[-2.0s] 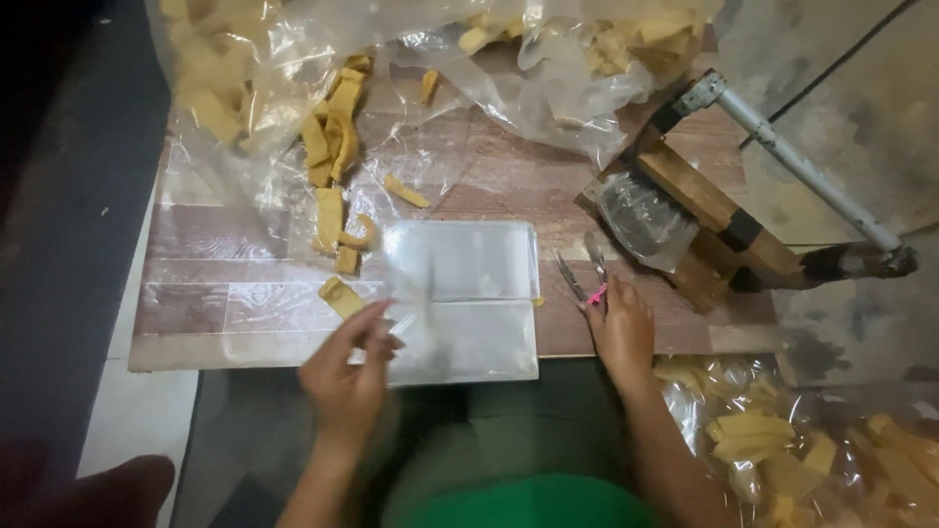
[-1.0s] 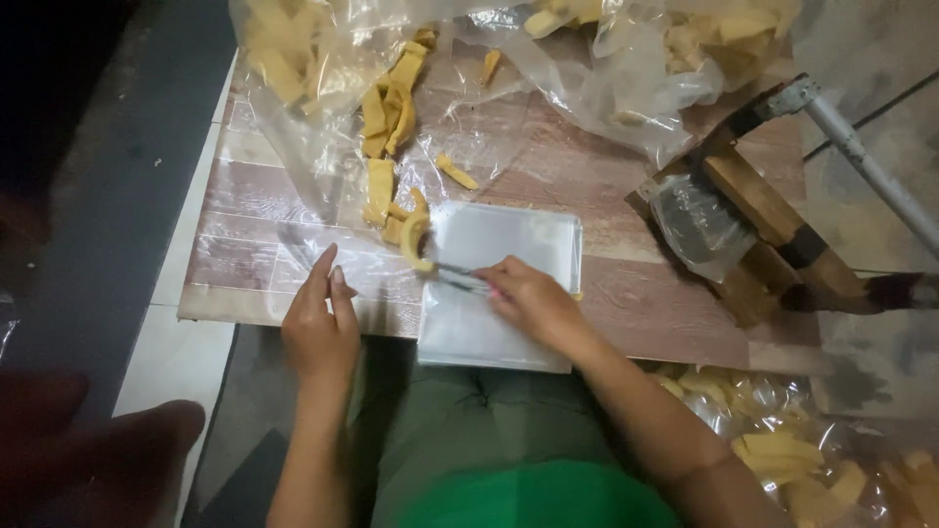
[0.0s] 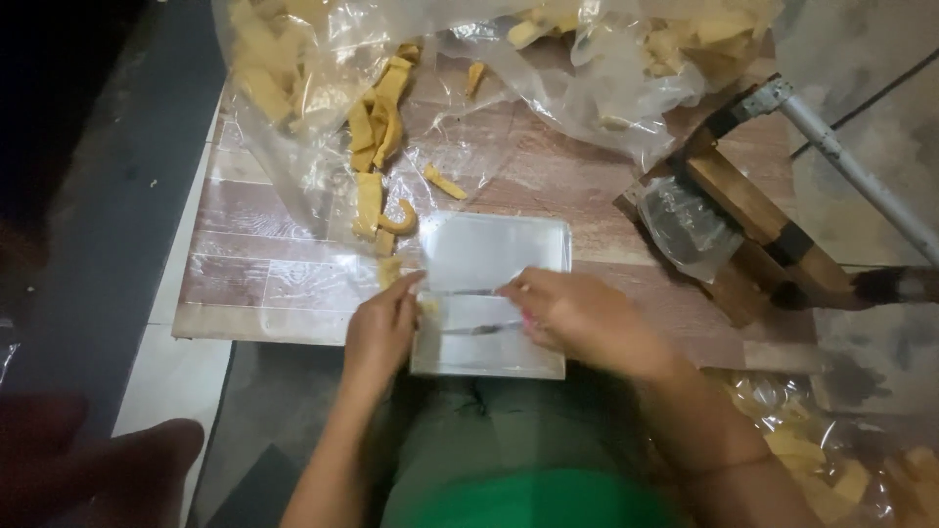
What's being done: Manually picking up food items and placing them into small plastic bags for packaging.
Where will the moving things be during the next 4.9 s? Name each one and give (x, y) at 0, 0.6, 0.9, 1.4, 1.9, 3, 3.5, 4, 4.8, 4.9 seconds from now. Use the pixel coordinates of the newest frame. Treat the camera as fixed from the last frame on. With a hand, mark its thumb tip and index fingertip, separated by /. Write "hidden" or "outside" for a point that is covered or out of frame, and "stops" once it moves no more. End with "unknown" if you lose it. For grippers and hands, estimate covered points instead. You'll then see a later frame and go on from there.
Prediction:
metal tongs with pink band: (502, 311) (414, 200) (477, 181) (547, 213) (549, 234) (574, 328) (561, 349) (575, 359) (575, 343) (574, 340)
small clear plastic bag: (393, 279) (372, 276) (384, 267) (409, 268) (454, 266) (486, 241) (499, 247) (519, 263) stops
curved yellow food strip: (396, 279) (365, 274) (374, 259) (410, 266) (462, 257) (496, 226) (494, 222) (514, 237) stops
long yellow food strip: (368, 202) (368, 202) (421, 163) (504, 178) (504, 178) (523, 291) (518, 265) (545, 286) stops
small curled yellow food piece: (402, 221) (402, 221) (444, 191) (520, 225) (570, 271) stops
left hand: (409, 303)/(426, 279) (382, 297)/(397, 271) (377, 289)/(389, 266) (391, 285)/(401, 257) (439, 281)/(448, 256) (503, 287)/(510, 258) (526, 310)/(541, 280) (518, 314)/(529, 295) (492, 288)/(507, 256) (526, 323)/(532, 271)
right hand: (526, 324)/(501, 299) (419, 217)/(417, 198) (488, 211)/(479, 178) (549, 242)/(554, 198) (547, 261)/(560, 220) (573, 348)/(568, 317) (569, 352)/(557, 357) (584, 364)/(568, 367) (587, 356)/(579, 345) (584, 354)/(573, 343)

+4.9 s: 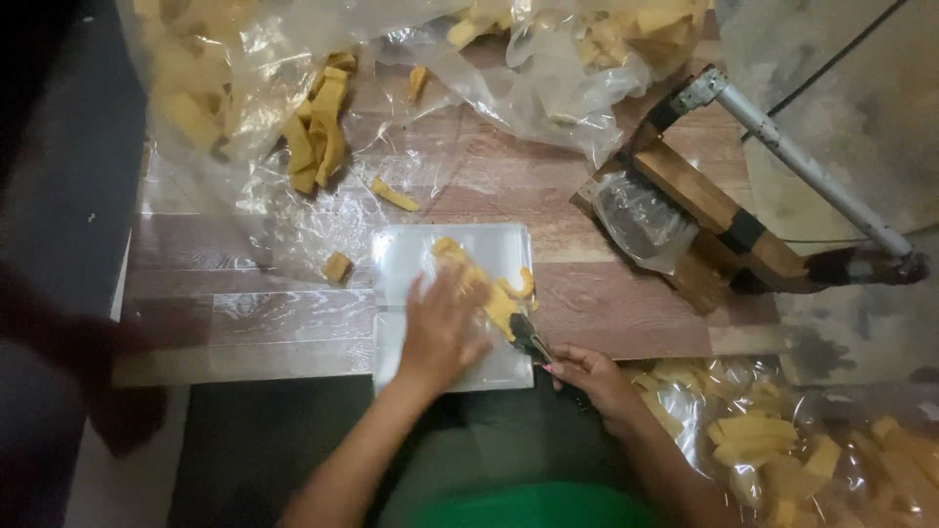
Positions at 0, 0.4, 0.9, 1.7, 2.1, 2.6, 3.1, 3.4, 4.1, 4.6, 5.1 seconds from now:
metal tongs with pink band: (538, 351) (531, 346) (529, 348) (538, 355) (556, 343) (597, 316) (551, 300) (552, 285) (582, 287) (579, 307) (584, 288)
small clear plastic bag: (472, 286) (467, 279) (467, 278) (478, 288) (474, 283) (436, 263) (440, 306) (443, 316) (474, 316) (469, 314) (463, 331)
curved yellow food strip: (453, 258) (454, 261) (454, 260) (462, 276) (462, 269) (430, 263) (441, 334) (446, 339) (456, 328) (455, 330) (455, 349)
long yellow food strip: (497, 305) (499, 303) (496, 302) (487, 288) (469, 276) (449, 262) (434, 291) (439, 303) (470, 315) (474, 312) (465, 315)
small curled yellow food piece: (521, 286) (521, 286) (521, 286) (521, 286) (521, 286) (521, 286) (521, 286) (513, 273) (506, 277) (496, 291) (475, 287)
left hand: (488, 339)/(486, 287) (497, 322)/(506, 306) (504, 331)/(510, 308) (528, 342)/(532, 341) (509, 348)/(522, 306) (426, 270)/(428, 234) (457, 331)/(438, 289) (464, 344)/(437, 290) (473, 357)/(455, 291) (457, 356)/(446, 293) (480, 379)/(459, 317)
right hand: (549, 365)/(538, 352) (544, 367)/(534, 354) (541, 368)/(531, 350) (539, 365)/(540, 350) (561, 360)/(557, 333) (599, 359)/(603, 314) (569, 320)/(561, 294) (569, 307)/(564, 283) (589, 323)/(580, 268) (587, 341)/(577, 290) (578, 308)/(596, 271)

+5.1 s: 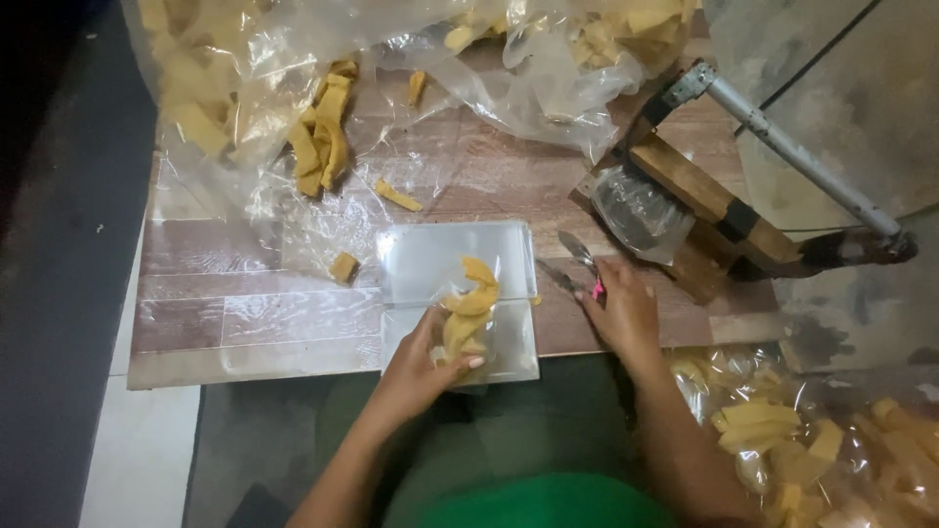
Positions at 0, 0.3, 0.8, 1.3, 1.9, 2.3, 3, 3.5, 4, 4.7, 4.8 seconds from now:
metal tongs with pink band: (584, 279) (613, 289) stops
small clear plastic bag: (468, 320) (515, 327) (520, 371) (580, 298) (639, 283) (701, 222) (713, 213) (672, 283) (569, 332) (516, 364) (519, 357)
curved yellow food strip: (461, 337) (501, 341) (509, 399) hidden hidden hidden hidden hidden hidden hidden hidden
long yellow food strip: (469, 302) (523, 316) (525, 363) hidden hidden hidden hidden hidden hidden hidden hidden
small curled yellow food piece: (478, 273) (540, 288) (545, 327) (598, 292) (672, 264) (738, 200) (759, 182) (672, 246) (584, 310) (508, 332) (508, 324)
left hand: (486, 365)/(463, 307) (521, 370)/(501, 305) (550, 351)/(545, 308) (568, 284)/(578, 279) (634, 241)/(650, 231) (707, 180)/(699, 157) (747, 133)/(731, 136) (693, 270)/(688, 264) (535, 289)/(537, 289) (522, 340)/(509, 309) (516, 341)/(509, 304)
right hand: (579, 298)/(595, 261) (569, 329)/(573, 290) (577, 312)/(593, 322) (622, 292)/(612, 286) (706, 260)/(704, 237) (778, 228)/(764, 227) (811, 196)/(801, 200) (736, 256)/(760, 250) (563, 359)/(588, 302) (528, 377)/(545, 316) (530, 365)/(548, 303)

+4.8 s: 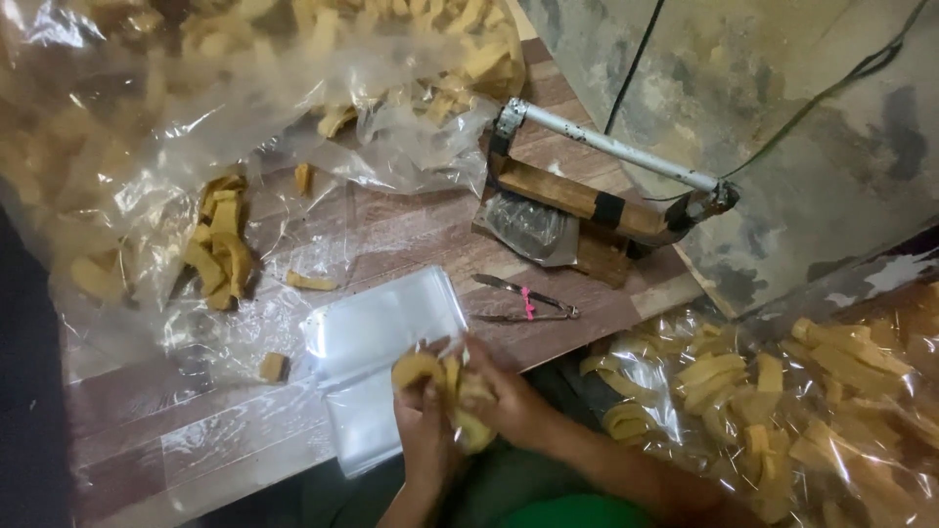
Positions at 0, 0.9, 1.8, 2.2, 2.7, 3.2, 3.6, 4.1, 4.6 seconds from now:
small clear plastic bag: (448, 393) (918, 332) hidden hidden hidden hidden hidden hidden hidden
small clear plastic bag: hidden hidden (384, 322) (384, 322) (384, 322) (384, 322) (397, 309) (395, 327) (419, 356)
left hand: (434, 381)/(428, 347) (538, 374)/(544, 360) (576, 379)/(580, 368) (459, 387)/(466, 376) (408, 398)/(375, 370) (378, 367)/(365, 346) (375, 309)/(376, 301) (363, 330)/(366, 342) (420, 376)/(430, 353)
right hand: (461, 397)/(462, 334) outside (805, 325)/(858, 321) (513, 352)/(509, 324) (405, 182)/(468, 95) (407, 279)/(413, 281) (435, 267)/(425, 260) (422, 320)/(427, 291) (436, 354)/(427, 325)

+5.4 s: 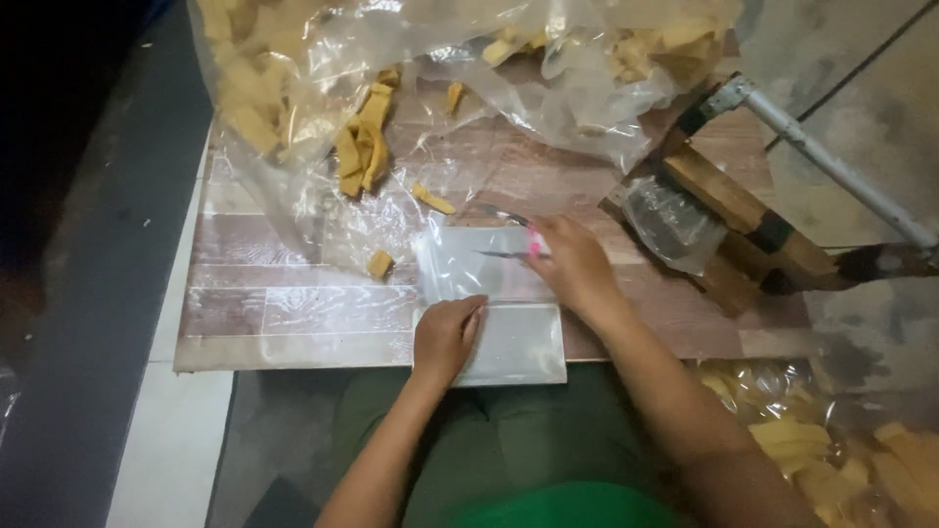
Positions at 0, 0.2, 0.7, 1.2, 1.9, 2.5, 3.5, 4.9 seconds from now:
metal tongs with pink band: (522, 239) (412, 208) (393, 154) (504, 178) (457, 169) (575, 316) (503, 213) (551, 316)
flat yellow food strip: hidden hidden (413, 132) (454, 167) (454, 167) (454, 167) (454, 167) (469, 264)
long yellow food strip: hidden hidden (390, 111) (390, 111) (410, 136) (511, 294) (462, 291) (473, 279)
left hand: (480, 311)/(484, 300) (477, 314)/(484, 301) (474, 314)/(481, 303) (475, 310)/(482, 299) (475, 312)/(481, 302) (446, 285)/(457, 267) (437, 278)/(446, 263) (494, 332)/(493, 301)
right hand: (530, 259)/(531, 224) (436, 221)/(431, 194) (416, 159)/(412, 157) (509, 203)/(515, 166) (475, 189)/(474, 177) (580, 333)/(571, 306) (521, 233)/(521, 206) (572, 335)/(560, 304)

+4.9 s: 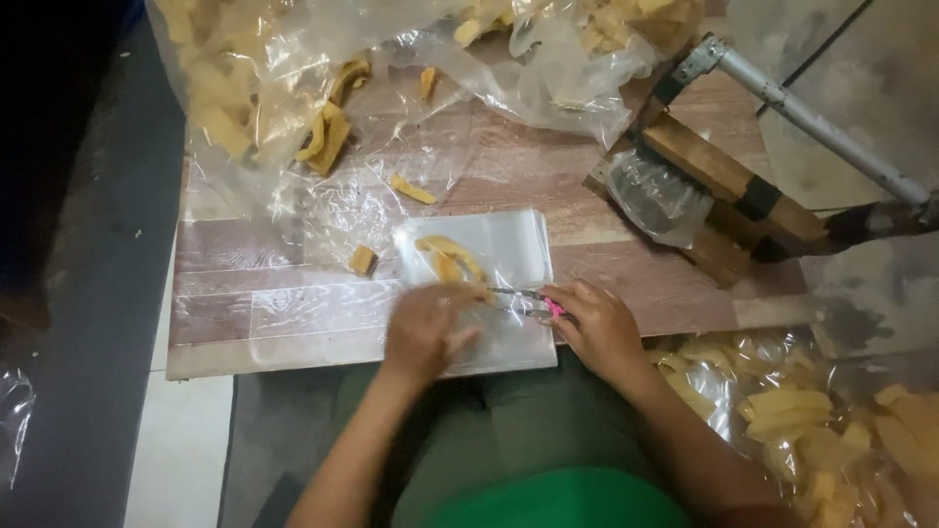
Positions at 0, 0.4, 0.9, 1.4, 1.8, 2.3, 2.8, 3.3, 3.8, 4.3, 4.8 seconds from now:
metal tongs with pink band: (534, 304) (530, 300) (445, 253) (386, 143) (381, 150) (489, 221) (552, 277) (618, 275) (633, 252) stops
small clear plastic bag: (448, 271) (428, 281) (307, 304) (359, 319) (370, 321) (423, 344) (448, 349) (484, 310) (540, 328) (573, 326) (601, 295)
flat yellow food strip: (453, 255) (449, 274) (275, 281) (334, 305) (349, 304) (417, 307) (451, 339) hidden hidden hidden hidden
long yellow food strip: (445, 273) (427, 290) (330, 315) (372, 332) (381, 330) (421, 369) (427, 374) (467, 349) hidden hidden hidden
thick yellow food strip: (329, 141) (329, 141) (329, 141) (329, 141) (333, 149) (434, 219) (477, 301) (497, 280) (555, 311) (573, 309) (601, 292)
left hand: (477, 324)/(472, 293) (416, 281)/(432, 242) (299, 295)/(304, 296) (291, 316)/(355, 290) (314, 312)/(368, 289) (380, 309)/(440, 298) (449, 321)/(462, 300) (481, 305)/(477, 270) (548, 322)/(539, 285) (599, 332)/(578, 275) (572, 268)/(584, 265)
right hand: (556, 321)/(543, 291) (543, 329)/(533, 285) (467, 280)/(452, 239) (396, 166)/(400, 144) (392, 166)/(392, 154) (508, 237)/(496, 223) (574, 298)/(552, 266) (612, 299)/(628, 263) (586, 291)/(588, 288) (592, 296)/(593, 296) (645, 266)/(651, 255)

